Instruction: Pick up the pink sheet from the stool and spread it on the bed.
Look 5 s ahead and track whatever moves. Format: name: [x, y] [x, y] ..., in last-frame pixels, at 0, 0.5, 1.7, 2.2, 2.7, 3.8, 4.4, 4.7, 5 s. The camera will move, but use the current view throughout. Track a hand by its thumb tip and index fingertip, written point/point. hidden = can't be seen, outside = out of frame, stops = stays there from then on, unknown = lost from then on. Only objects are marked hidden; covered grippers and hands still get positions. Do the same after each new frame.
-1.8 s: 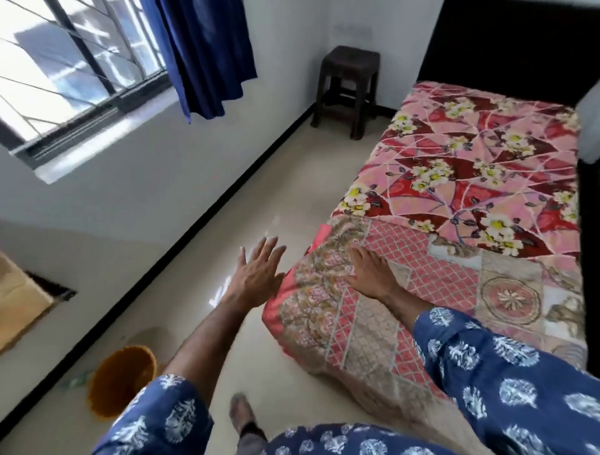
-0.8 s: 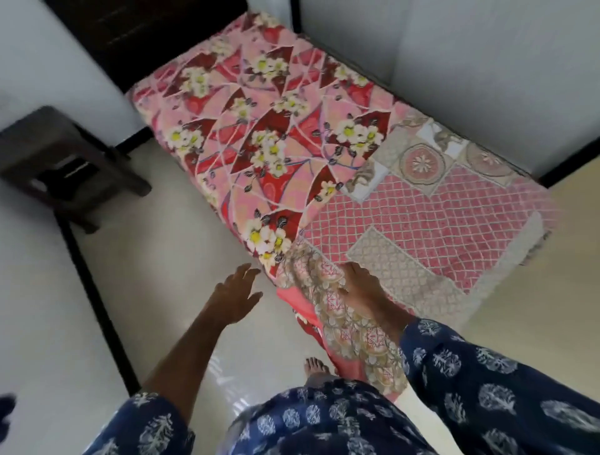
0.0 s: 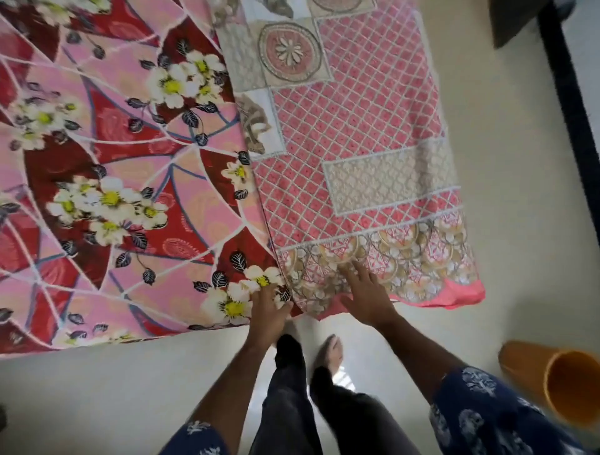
pink lattice-patterned sheet: [347, 145] [351, 156] [345, 173] [346, 170] [344, 154] [354, 155] [352, 156] [355, 162] [345, 179]
left hand: [292, 305]/[280, 292] [325, 310]/[319, 312] [270, 345]/[272, 337] [267, 318]/[261, 310] [265, 235]/[253, 217] [241, 98]/[240, 75] [233, 65]/[233, 43] [229, 41]/[217, 13] [259, 53]/[263, 28]
right hand: [337, 297]/[343, 268] [350, 337]/[356, 301] [404, 328]/[401, 331] [388, 336]/[400, 329] [298, 279]/[309, 262] [241, 160]/[250, 131] [230, 154]/[227, 114] [230, 146]/[219, 114] [321, 78]/[341, 64]

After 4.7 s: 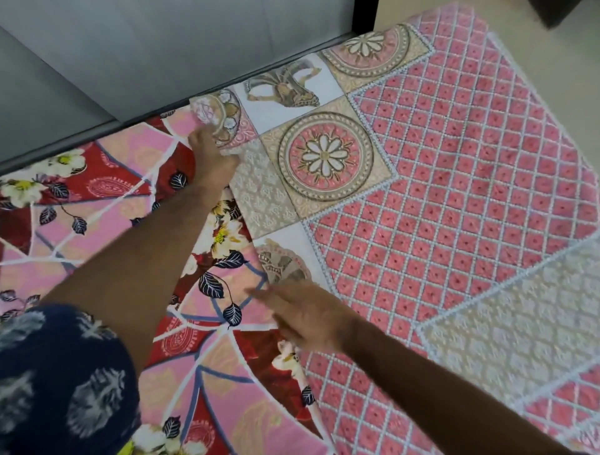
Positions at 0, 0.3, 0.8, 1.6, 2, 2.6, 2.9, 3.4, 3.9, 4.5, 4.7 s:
pink lattice-patterned sheet: [431, 235] [430, 266] [417, 258] [415, 272] [429, 276] [454, 270] [482, 264] [482, 257] [474, 264] [443, 268] [438, 268]
left hand: [241, 158]/[217, 127] [288, 168]/[285, 133] [312, 224]/[316, 186] outside outside/[456, 454] outside outside outside outside outside outside
right hand: [278, 318]/[252, 282] [388, 175]/[411, 144] [345, 407]/[330, 342] outside outside outside outside outside outside outside outside

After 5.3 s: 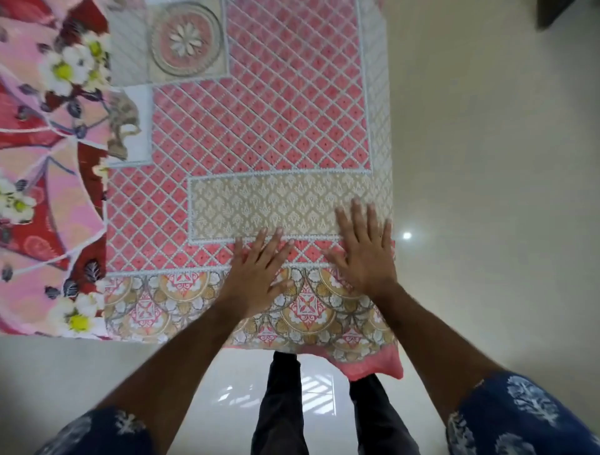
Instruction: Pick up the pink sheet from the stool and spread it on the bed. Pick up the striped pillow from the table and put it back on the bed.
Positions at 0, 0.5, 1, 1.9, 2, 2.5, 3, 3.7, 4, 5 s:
left hand: [291, 277]/[288, 241] [264, 271]/[266, 227] [402, 314]/[430, 170] unknown
right hand: [328, 247]/[345, 208] [349, 222]/[347, 168] [533, 321]/outside unknown

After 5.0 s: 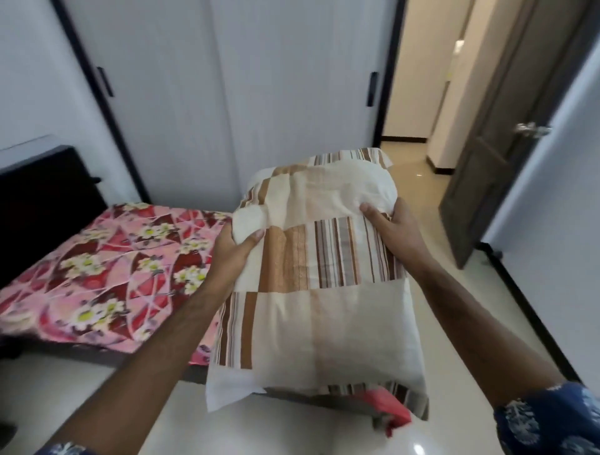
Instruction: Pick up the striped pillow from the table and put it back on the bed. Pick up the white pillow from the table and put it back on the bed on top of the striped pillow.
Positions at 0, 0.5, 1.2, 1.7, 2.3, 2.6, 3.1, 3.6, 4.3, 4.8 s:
beige and brown striped pillow: [317, 277] [153, 245] [46, 255] [10, 245] [30, 267] [35, 274] [26, 266] stops
left hand: [261, 229]/[248, 219] [86, 209]/[69, 204] outside outside outside [2, 267]/[1, 259] [16, 257]/[24, 247] [41, 251]/[58, 236] [136, 282]/[178, 265] [278, 375]/[339, 363]
right hand: [360, 204]/[375, 200] [173, 183]/[187, 177] [67, 206]/[82, 207] [46, 215]/[51, 228] [27, 256]/[48, 258] [33, 262]/[60, 258] [37, 251]/[60, 242] [44, 248]/[74, 235] [142, 318]/[174, 313] outside

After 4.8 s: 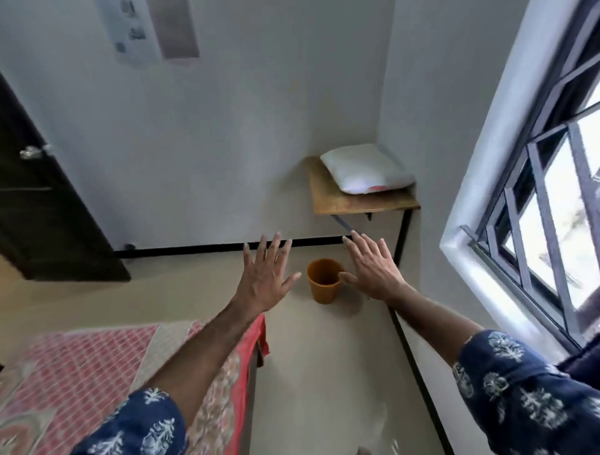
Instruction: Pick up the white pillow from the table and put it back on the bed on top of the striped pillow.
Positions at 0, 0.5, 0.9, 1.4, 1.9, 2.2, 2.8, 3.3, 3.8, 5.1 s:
white pillow: [366, 169] [366, 169] [366, 169] [366, 169] [360, 173] [354, 175] [292, 189] [232, 277] outside hidden
left hand: [299, 270]/[287, 241] [340, 181]/[331, 164] [346, 166]/[340, 152] [349, 156]/[344, 148] [350, 162]/[335, 158] [340, 166]/[322, 163] [276, 182]/[252, 186] [218, 278]/[180, 304] outside unknown
right hand: [340, 271]/[348, 234] [371, 183]/[379, 162] [374, 164]/[381, 149] [374, 155]/[381, 146] [364, 154]/[382, 154] [356, 157]/[366, 161] [289, 162]/[290, 159] [217, 234]/[203, 225] outside unknown

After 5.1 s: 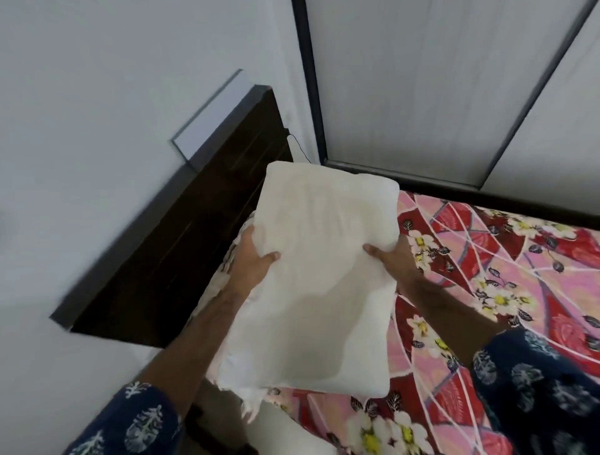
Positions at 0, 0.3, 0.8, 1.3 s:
white pillow: [319, 277] [300, 225] [300, 185] [299, 192]
left hand: [279, 256]/[254, 228] [269, 197]/[257, 176] [280, 172]/[276, 159] [275, 208]/[271, 198]
right hand: [364, 247]/[386, 237] [337, 206]/[356, 196] [307, 190]/[329, 186] [297, 206]/[316, 195]

